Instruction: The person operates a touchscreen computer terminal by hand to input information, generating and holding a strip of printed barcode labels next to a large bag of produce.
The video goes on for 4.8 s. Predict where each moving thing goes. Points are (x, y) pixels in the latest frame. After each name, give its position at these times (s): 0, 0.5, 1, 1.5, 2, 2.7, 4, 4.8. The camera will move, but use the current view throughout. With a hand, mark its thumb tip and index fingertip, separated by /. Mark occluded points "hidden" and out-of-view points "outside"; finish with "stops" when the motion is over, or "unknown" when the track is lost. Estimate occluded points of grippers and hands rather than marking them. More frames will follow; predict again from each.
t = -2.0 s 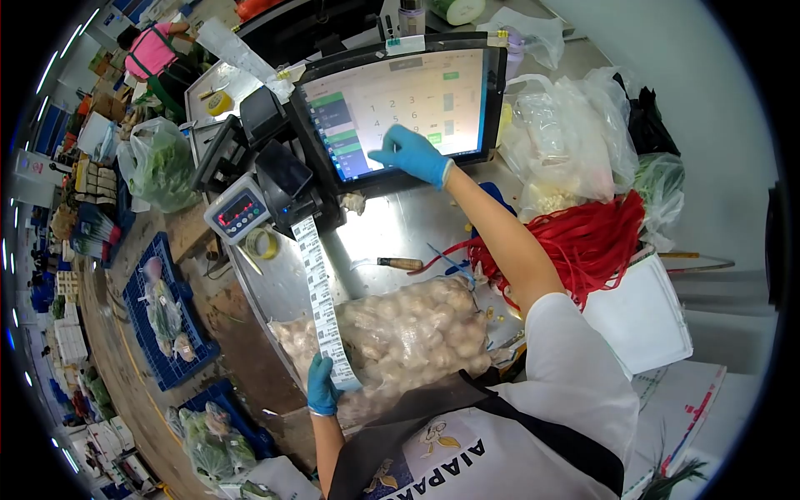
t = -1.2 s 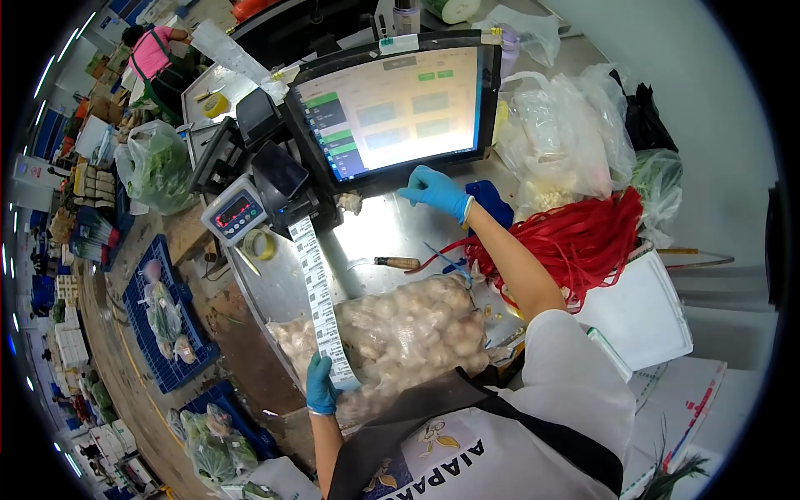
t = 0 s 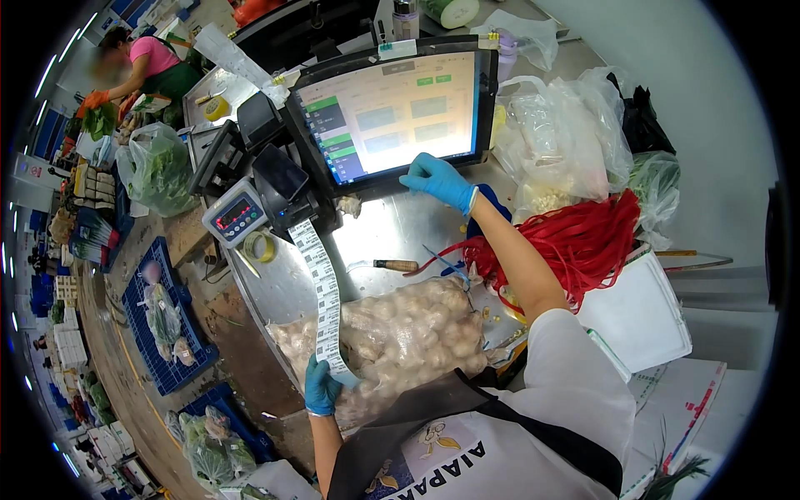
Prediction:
strip of white barcode labels: (328, 301) (328, 301) (329, 302) (328, 301) (330, 301) (317, 309) (319, 317) (320, 318)
left hand: (324, 362)/(326, 343) (324, 361)/(326, 342) (325, 361)/(326, 342) (325, 361)/(328, 342) (326, 360)/(328, 340) (324, 369)/(327, 357) (315, 341)/(327, 334) (318, 346)/(328, 335)
right hand: (402, 180)/(414, 179) (383, 159)/(399, 157) (371, 160)/(388, 157) (377, 172)/(395, 171) (398, 182)/(409, 184) (327, 348)/(325, 351) (383, 154)/(403, 153) (362, 142)/(379, 142)

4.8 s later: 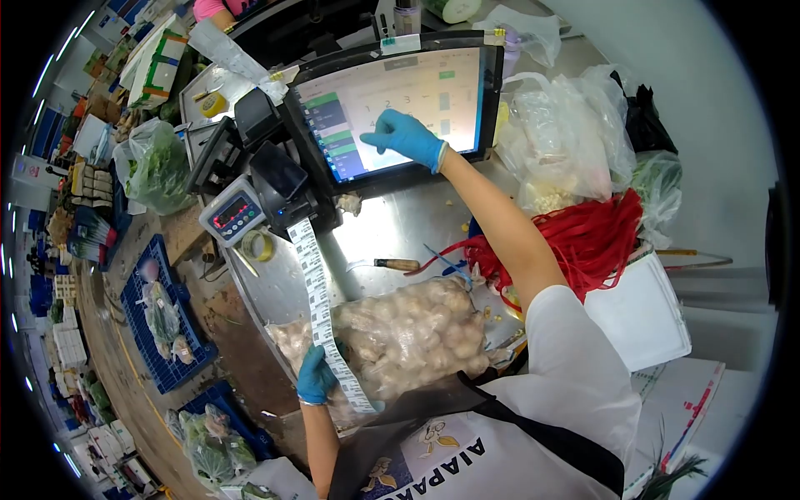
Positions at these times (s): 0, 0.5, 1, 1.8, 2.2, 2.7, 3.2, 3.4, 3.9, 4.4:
left hand: (318, 348)/(328, 336) (319, 347)/(328, 335) (319, 349)/(328, 336) (300, 355)/(313, 343) stops
right hand: (363, 139)/(380, 139) (404, 159)/(421, 163) (403, 188)/(416, 189) (400, 184)/(414, 186) (397, 178)/(411, 180) (376, 133)/(395, 135) (363, 137)/(380, 140) (372, 157)/(390, 157) (402, 165)/(417, 169) (403, 171)/(416, 172)

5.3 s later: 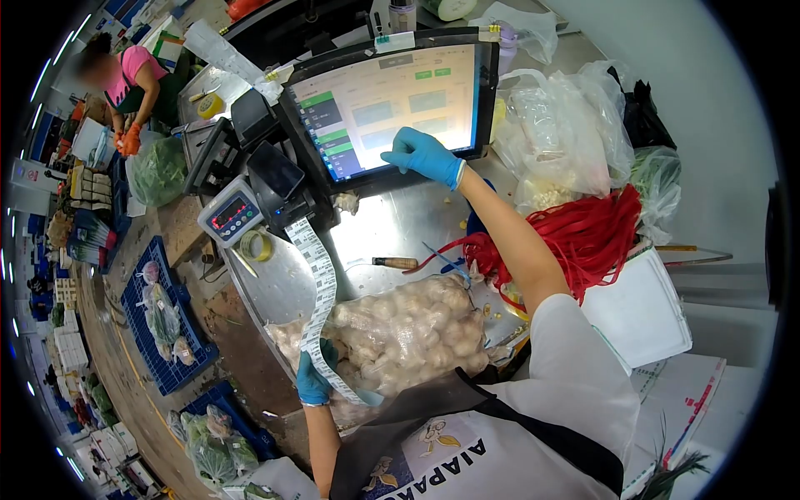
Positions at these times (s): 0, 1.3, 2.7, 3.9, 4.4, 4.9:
strip of white barcode labels: hidden (324, 308) (324, 311) (315, 377) (335, 360) (325, 350)
right hand: (383, 158)/(401, 157) (376, 132)/(393, 132) (399, 191)/(411, 192) (444, 235)/(439, 243) (412, 197)/(423, 192) (378, 152)/(400, 152)

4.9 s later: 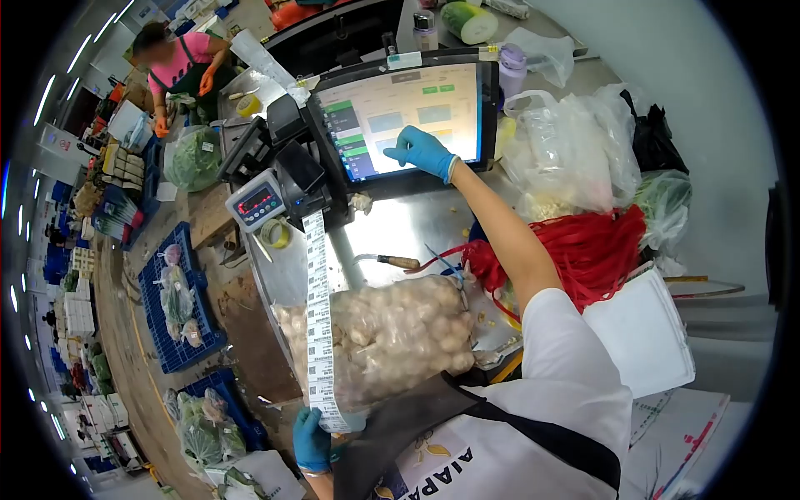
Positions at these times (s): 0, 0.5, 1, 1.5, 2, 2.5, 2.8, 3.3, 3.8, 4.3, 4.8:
left hand: (314, 411)/(318, 406) (318, 410)/(320, 406) (325, 407)/(328, 407) (324, 407)/(327, 409) (324, 413)/(326, 418) (323, 419)/(325, 424) (325, 419)/(327, 423) (325, 427)/(326, 433) stops
right hand: (385, 154)/(405, 156) (383, 152)/(402, 154) (390, 159)/(409, 160) (380, 141)/(398, 142) (355, 146)/(374, 147) (406, 170)/(422, 175) (406, 176)/(420, 177) (417, 185)/(430, 184) (409, 181)/(422, 179) (385, 173)/(402, 171) (382, 138)/(401, 143)

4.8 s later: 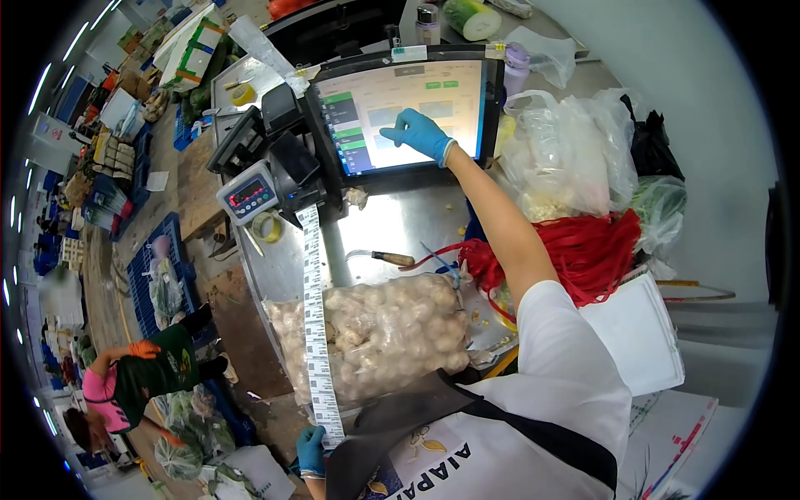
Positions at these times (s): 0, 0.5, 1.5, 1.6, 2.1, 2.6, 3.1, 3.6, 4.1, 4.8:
right hand: (382, 132)/(401, 138) (354, 142)/(374, 142) (411, 201)/(425, 203) (413, 205)/(427, 208) (417, 204)/(432, 208) (391, 165)/(409, 170) (387, 161)/(404, 164) (380, 134)/(398, 138) (356, 138)/(374, 140) (404, 181)/(418, 183)

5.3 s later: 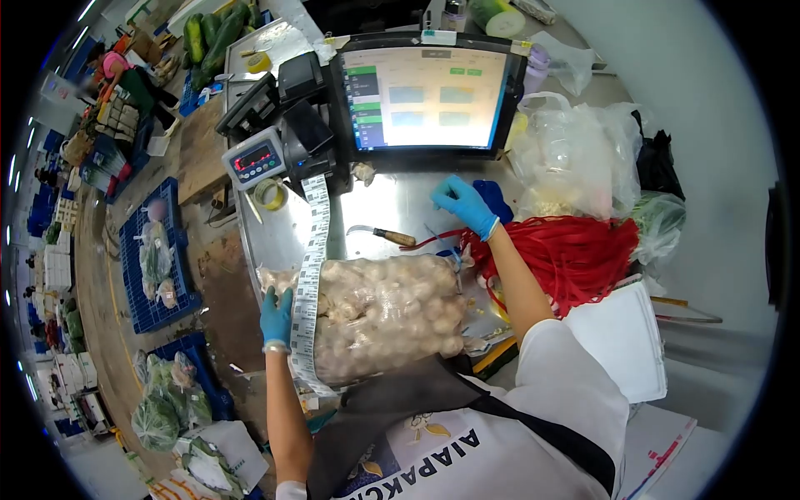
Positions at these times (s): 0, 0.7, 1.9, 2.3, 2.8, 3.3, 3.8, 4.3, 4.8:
left hand: (290, 293)/(272, 287) (296, 325)/(299, 325) (290, 344)/(294, 346) stops
right hand: (432, 195)/(440, 203) (434, 171)/(441, 172) (404, 129)/(420, 133) (400, 124)/(418, 128) (404, 111)/(421, 116) (371, 109)/(390, 115) (425, 141)/(439, 148) (403, 209)/(414, 213) (397, 262)/(394, 241)

